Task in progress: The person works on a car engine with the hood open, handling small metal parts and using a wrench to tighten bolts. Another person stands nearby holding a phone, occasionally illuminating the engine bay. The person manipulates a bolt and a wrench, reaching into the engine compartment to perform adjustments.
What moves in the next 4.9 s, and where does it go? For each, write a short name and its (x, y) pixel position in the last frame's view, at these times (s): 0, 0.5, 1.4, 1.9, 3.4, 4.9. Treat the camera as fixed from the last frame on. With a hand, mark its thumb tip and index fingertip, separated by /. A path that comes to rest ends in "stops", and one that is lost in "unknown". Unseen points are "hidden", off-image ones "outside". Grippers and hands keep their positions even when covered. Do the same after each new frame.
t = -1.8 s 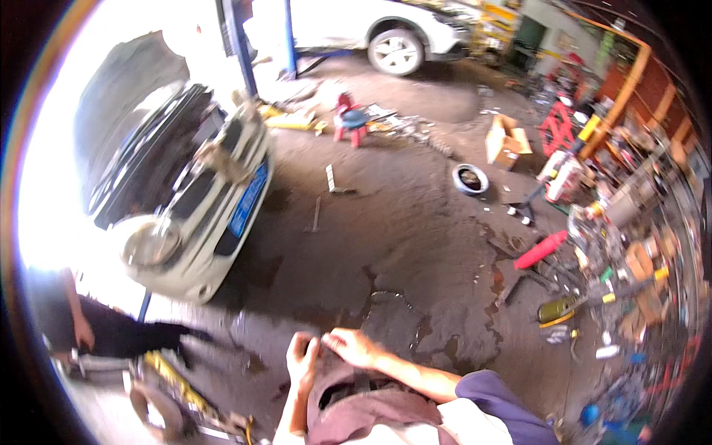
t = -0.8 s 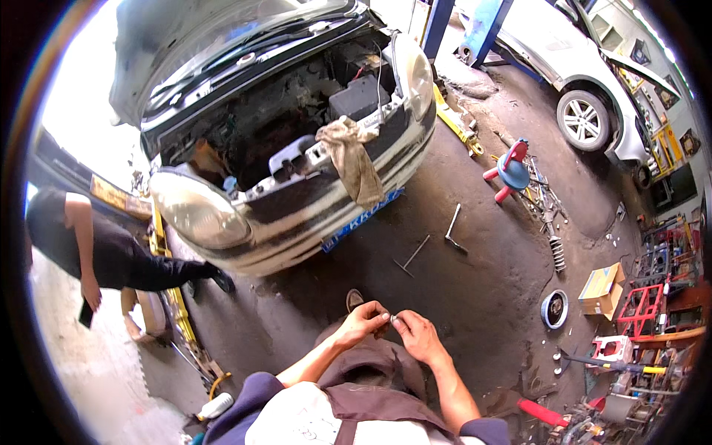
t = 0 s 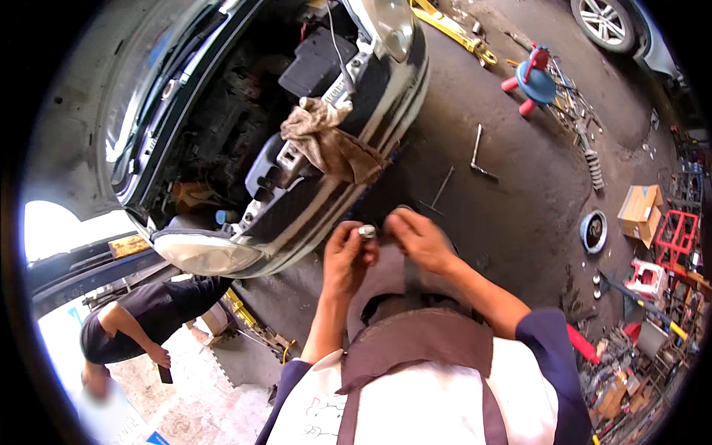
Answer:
small threaded metal plug: (366, 231) (492, 222) (658, 241) (671, 168) (574, 100) (569, 93)
left hand: (354, 230)/(364, 229) (486, 219)/(496, 215) (659, 234)/(659, 240) (673, 158)/(673, 164) (575, 100)/(573, 100) (570, 93)/(567, 92)
right hand: (391, 218)/(390, 232) (498, 262)/(486, 270) (656, 252)/(659, 250) (672, 174)/(671, 175) (563, 119)/(562, 122) (573, 97)/(568, 93)

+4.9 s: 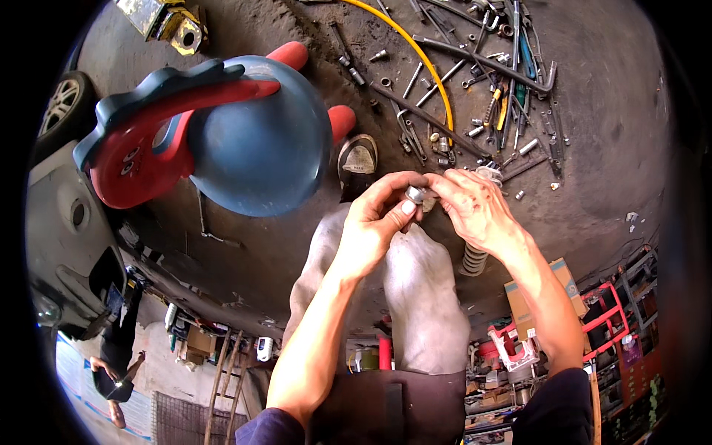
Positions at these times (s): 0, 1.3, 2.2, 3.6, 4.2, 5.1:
small threaded metal plug: (415, 196) (327, 441) (165, 398) hidden (65, 328) (68, 337)
silver combination wrench: hidden outside (169, 409) (58, 326) hidden hidden
left hand: (417, 203)/(423, 179) outside/(322, 432) (163, 399)/(162, 394) (79, 305)/(82, 304) (64, 330)/(63, 322) (68, 339)/(66, 332)
right hand: (445, 196)/(432, 178) outside (170, 413)/(172, 403) (64, 350)/(61, 339) unknown

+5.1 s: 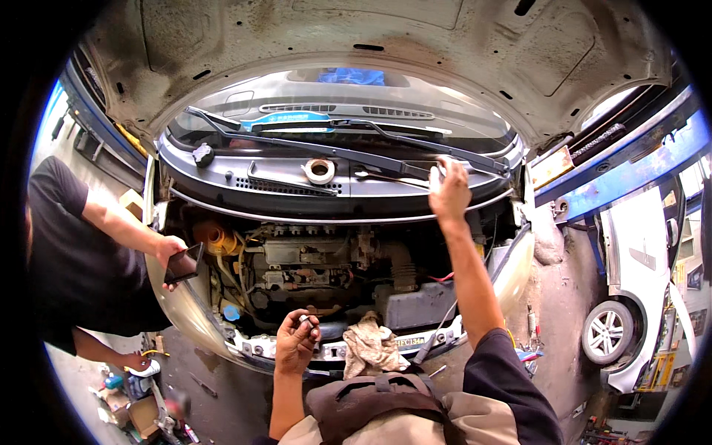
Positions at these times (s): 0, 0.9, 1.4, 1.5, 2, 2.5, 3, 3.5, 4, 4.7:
small threaded metal plug: (306, 322) hidden hidden hidden (370, 347) (358, 396) (347, 377) (358, 361) (367, 356) (374, 382)
roll of white thread seal tape: (438, 175) (397, 315) (346, 319) (345, 325) (324, 354) (325, 387) (333, 378) (349, 359) (337, 355) (354, 358)
left hand: (304, 323)/(304, 311) (377, 322)/(407, 316) (337, 324)/(371, 314) (332, 329)/(371, 315) (326, 366)/(339, 334) (346, 401)/(333, 375) (367, 397)/(321, 355) (356, 379)/(351, 361) (342, 372)/(341, 359) (358, 380)/(355, 360)
right hand: (434, 169)/(440, 159) (413, 310)/(408, 298) (420, 344)/(427, 334) (384, 361)/(394, 342) (374, 358)/(371, 351) (367, 399)/(350, 387) (346, 381)/(340, 370) (360, 364)/(354, 356) (369, 368)/(365, 328) (373, 381)/(357, 369)

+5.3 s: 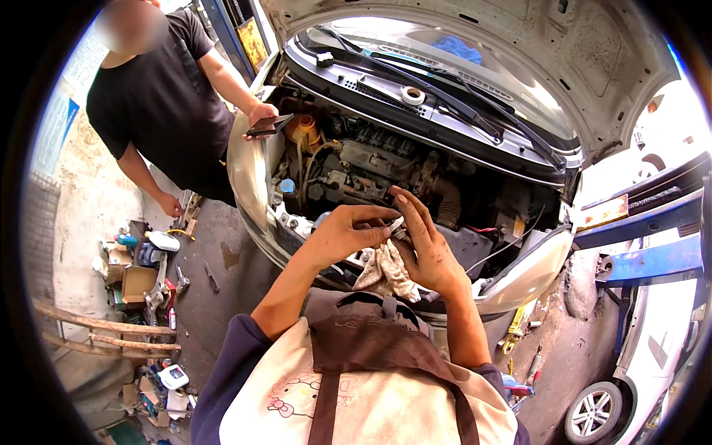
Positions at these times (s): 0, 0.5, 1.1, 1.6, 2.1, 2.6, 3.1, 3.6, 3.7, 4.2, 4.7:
small threaded metal plug: (400, 231) (402, 216) (412, 211) (407, 214) (399, 210) (409, 204) (407, 201) (414, 198) stops
roll of white thread seal tape: (390, 225) (390, 214) (396, 213) (380, 212) (384, 208) (396, 203) (394, 202) (396, 199) stops
left hand: (388, 232)/(392, 216) (390, 217)/(390, 204) (394, 216)/(393, 210) (400, 217)/(400, 201) (392, 208)/(396, 205) (397, 208)/(398, 197) (389, 206)/(397, 197) (405, 206)/(401, 199) (406, 205)/(403, 201) (411, 206)/(413, 192) (402, 201)/(406, 194)
right hand: (397, 240)/(397, 195) (400, 228)/(413, 198) (411, 216)/(418, 198) (425, 207)/(404, 214) (405, 219)/(407, 198) (410, 212)/(409, 198) (412, 209)/(414, 188) (416, 204)/(413, 193) (421, 202)/(413, 194) (430, 199)/(409, 203) (416, 210)/(420, 188)

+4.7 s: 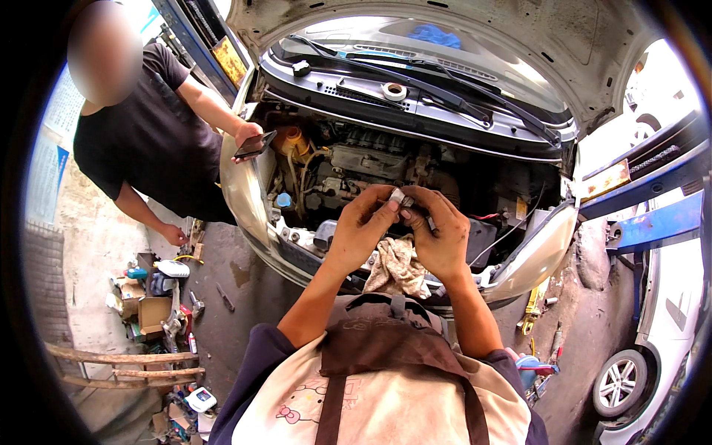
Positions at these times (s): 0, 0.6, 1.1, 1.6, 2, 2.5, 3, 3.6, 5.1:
right hand: (410, 211)/(410, 188) (411, 205)/(404, 190) (415, 202)/(410, 191) (405, 215)/(401, 194) (407, 211)/(407, 192) (421, 201)/(404, 204) (404, 217)/(403, 194) (413, 208)/(417, 191) (408, 216)/(417, 202)

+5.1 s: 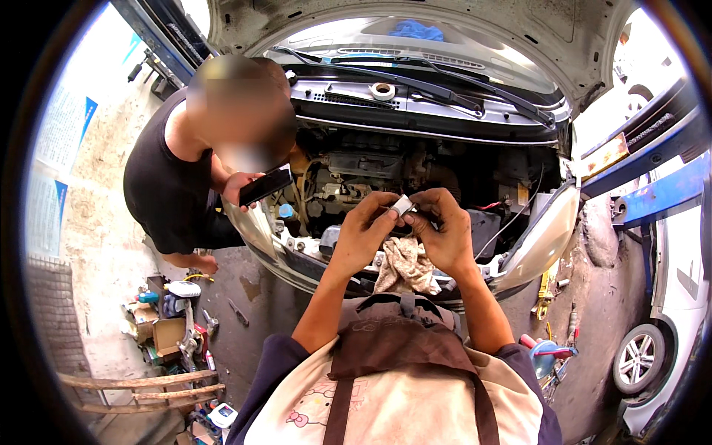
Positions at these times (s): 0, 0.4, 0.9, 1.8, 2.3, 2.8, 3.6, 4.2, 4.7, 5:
small threaded metal plug: (408, 207) (407, 210) (398, 207) (409, 204) (405, 208) (411, 205) (403, 208) (410, 208) (409, 215) (521, 196)
left hand: (397, 211)/(399, 201) (398, 209)/(400, 194) (393, 210)/(395, 198) (403, 210)/(403, 201) (405, 213)/(403, 199) (401, 212)/(399, 207) (399, 210)/(397, 204) (404, 215)/(404, 209) (402, 223)/(401, 216) (360, 246)/(360, 245)
right hand: (409, 215)/(416, 200) (422, 205)/(408, 204) (403, 218)/(411, 194) (420, 200)/(412, 198) (417, 201)/(406, 207) (416, 204)/(419, 202) (404, 214)/(411, 199) (414, 206)/(415, 203) (414, 211)/(413, 216) (532, 189)/(511, 185)

